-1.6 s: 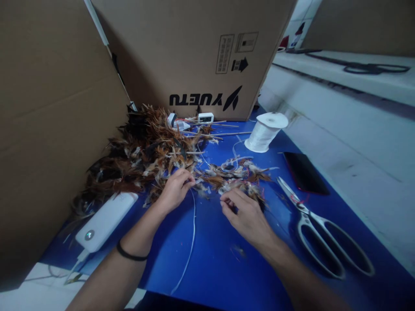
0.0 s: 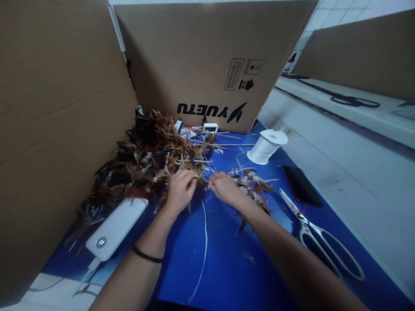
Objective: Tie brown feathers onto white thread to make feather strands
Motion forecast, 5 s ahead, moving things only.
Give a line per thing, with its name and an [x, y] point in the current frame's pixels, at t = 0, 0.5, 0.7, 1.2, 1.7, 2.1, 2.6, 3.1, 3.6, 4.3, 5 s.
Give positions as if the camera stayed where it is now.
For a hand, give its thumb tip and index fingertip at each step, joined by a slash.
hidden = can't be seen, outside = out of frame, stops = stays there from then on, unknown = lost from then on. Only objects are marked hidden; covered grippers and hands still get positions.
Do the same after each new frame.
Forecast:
cut length of white thread: [206, 242] [206, 242] [206, 242] [206, 242] [206, 242] [205, 246] [203, 208] [211, 201] [208, 198] [209, 198] [206, 206]
small bunch of brown feathers: hidden hidden hidden hidden hidden hidden hidden [246, 218] [241, 213] [266, 213] [253, 218]
small heap of loose brown feathers: [248, 187] [256, 184] [256, 184] [256, 184] [253, 188] [255, 190] [257, 189] [250, 187] stops
left hand: [194, 181]/[199, 179] [194, 188]/[198, 181] [188, 183]/[189, 178] [185, 177]/[185, 175] [205, 188]/[212, 185] [238, 218]/[238, 217] [235, 219]/[234, 223] [240, 218]/[239, 221] [231, 212]/[231, 209] [241, 217]/[241, 215] [243, 224]/[242, 231]
right hand: [211, 184]/[211, 184] [222, 178]/[215, 174] [204, 177]/[196, 174] [223, 189]/[215, 184] [261, 212]/[250, 210] [285, 201]/[275, 192] [307, 202]/[296, 191] [257, 221]/[249, 220] [252, 218]/[245, 218] [281, 201]/[263, 202] [268, 207]/[253, 209]

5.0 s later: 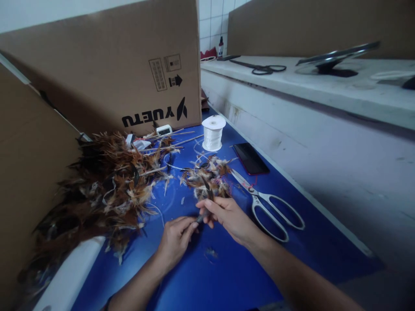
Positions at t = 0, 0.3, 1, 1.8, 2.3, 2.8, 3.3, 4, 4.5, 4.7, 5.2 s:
cut length of white thread: [162, 219] [163, 220] [164, 265] [161, 271] [161, 272] [163, 271] [164, 269] [172, 260] [172, 261] [175, 259] [183, 256]
small bunch of brown feathers: [202, 215] [201, 215] [179, 191] [178, 191] [179, 193] [179, 193] [178, 192] [176, 190] [176, 190] [176, 190] [184, 198]
small heap of loose brown feathers: [206, 180] [206, 180] [206, 180] [206, 180] [206, 180] [206, 180] [203, 182] [202, 184] [187, 202] [184, 190] [184, 190]
left hand: [196, 224]/[200, 230] [196, 226]/[200, 231] [181, 208]/[185, 204] [178, 207]/[181, 206] [178, 208]/[183, 209] [178, 207]/[183, 210] [178, 206]/[182, 209] [176, 205]/[179, 207] [175, 205]/[179, 207] [175, 204]/[180, 207] [183, 208]/[185, 212]
right hand: [205, 202]/[198, 207] [203, 206]/[196, 212] [225, 187]/[220, 184] [230, 204]/[223, 204] [249, 196]/[240, 196] [215, 188]/[210, 187] [213, 192]/[214, 194] [199, 187]/[194, 187] [196, 183]/[200, 182] [196, 186]/[202, 184] [191, 192]/[195, 190]

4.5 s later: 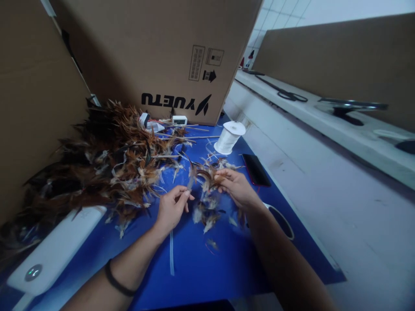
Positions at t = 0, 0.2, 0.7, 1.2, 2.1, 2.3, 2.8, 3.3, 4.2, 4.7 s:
cut length of white thread: [171, 244] [175, 242] [185, 240] [185, 238] [184, 237] [182, 235] [183, 236] [183, 238] stops
small bunch of brown feathers: [191, 179] [192, 179] [199, 188] [192, 179] [179, 171] [179, 172] [187, 174] [194, 182] [198, 188] [198, 186]
small heap of loose brown feathers: [213, 192] [221, 178] stops
left hand: [189, 192]/[190, 195] [189, 192]/[191, 195] [197, 197]/[196, 201] [191, 192]/[192, 195] [179, 185]/[179, 187] [178, 184]/[177, 185] [183, 187]/[185, 191] [188, 192]/[190, 195] [191, 196]/[194, 194] [192, 193]/[194, 196]
right hand: [215, 177]/[216, 177] [216, 180]/[218, 179] [209, 184]/[210, 183] [213, 183]/[213, 182] [206, 193]/[200, 193] [203, 209]/[192, 208] [200, 199]/[195, 201] [207, 192]/[202, 193] [205, 196]/[202, 199] [198, 197]/[197, 194]

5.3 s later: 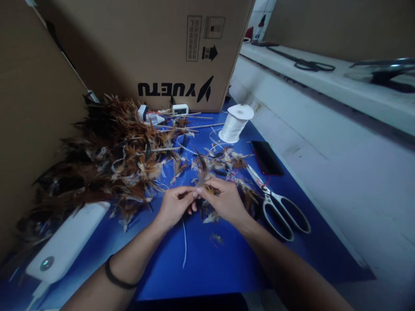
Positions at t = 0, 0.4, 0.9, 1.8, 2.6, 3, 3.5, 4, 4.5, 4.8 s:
small bunch of brown feathers: [202, 180] [202, 179] [202, 179] [181, 169] [186, 174] [191, 178] [195, 181] [196, 182] [188, 175] [184, 172]
left hand: [199, 191]/[201, 195] [200, 192]/[200, 199] [201, 194]/[201, 201] [184, 180]/[186, 181] [190, 184]/[193, 185] [195, 187]/[197, 191] [197, 189]/[199, 196] [199, 191]/[201, 197] [193, 185]/[195, 189] [189, 184]/[191, 185]
right hand: [201, 189]/[202, 196] [200, 190]/[203, 196] [201, 191]/[204, 198] [199, 196]/[197, 197] [205, 182]/[206, 180] [203, 185]/[205, 180] [202, 187]/[201, 185] [202, 188]/[200, 187] [208, 187]/[202, 188] [210, 199]/[201, 202]

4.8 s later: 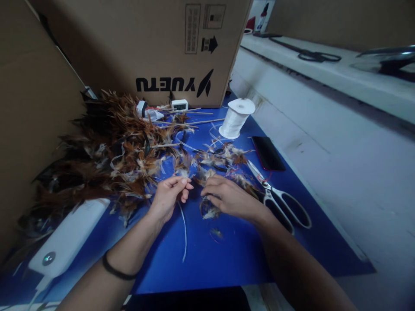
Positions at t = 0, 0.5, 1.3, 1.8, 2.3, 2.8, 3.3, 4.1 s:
small bunch of brown feathers: [184, 168] [183, 168] [193, 176] [195, 178] [196, 178] [196, 179] [194, 178] [192, 175]
left hand: [189, 180]/[191, 181] [189, 180]/[191, 182] [197, 186]/[199, 190] [198, 188]/[200, 195] [199, 189]/[200, 196] [199, 189]/[199, 198] [196, 185]/[196, 190] [195, 185]/[195, 189]
right hand: [210, 194]/[200, 198] [207, 191]/[203, 195] [203, 183]/[204, 183] [200, 186]/[201, 186] [198, 189]/[199, 189] [199, 189]/[200, 190] [208, 186]/[206, 187] [207, 214]/[207, 219]

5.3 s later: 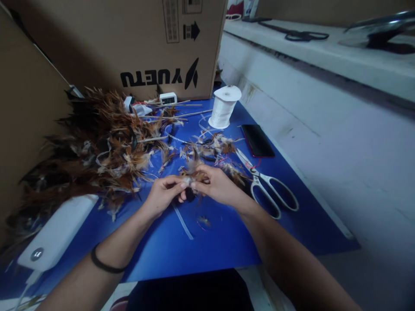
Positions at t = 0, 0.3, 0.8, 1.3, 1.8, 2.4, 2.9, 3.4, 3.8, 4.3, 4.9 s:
small bunch of brown feathers: [188, 177] [187, 175] [186, 171] [181, 170] [184, 171] [185, 172] [188, 172] [188, 173] [189, 173] [190, 175] [189, 177]
left hand: [187, 184]/[189, 187] [186, 183]/[187, 187] [185, 179]/[185, 183] [181, 176]/[184, 181] [185, 180]/[187, 184] [187, 182]/[188, 185] [189, 185]/[190, 188] stops
right hand: [193, 186]/[194, 182] [193, 180]/[195, 177] [199, 170]/[201, 171] [202, 167]/[201, 167] [192, 178]/[191, 178] [195, 178]/[194, 177] [196, 179]/[195, 177] [195, 180]/[195, 178] [196, 180]/[194, 181] [198, 182]/[193, 184] [189, 187]/[191, 184]

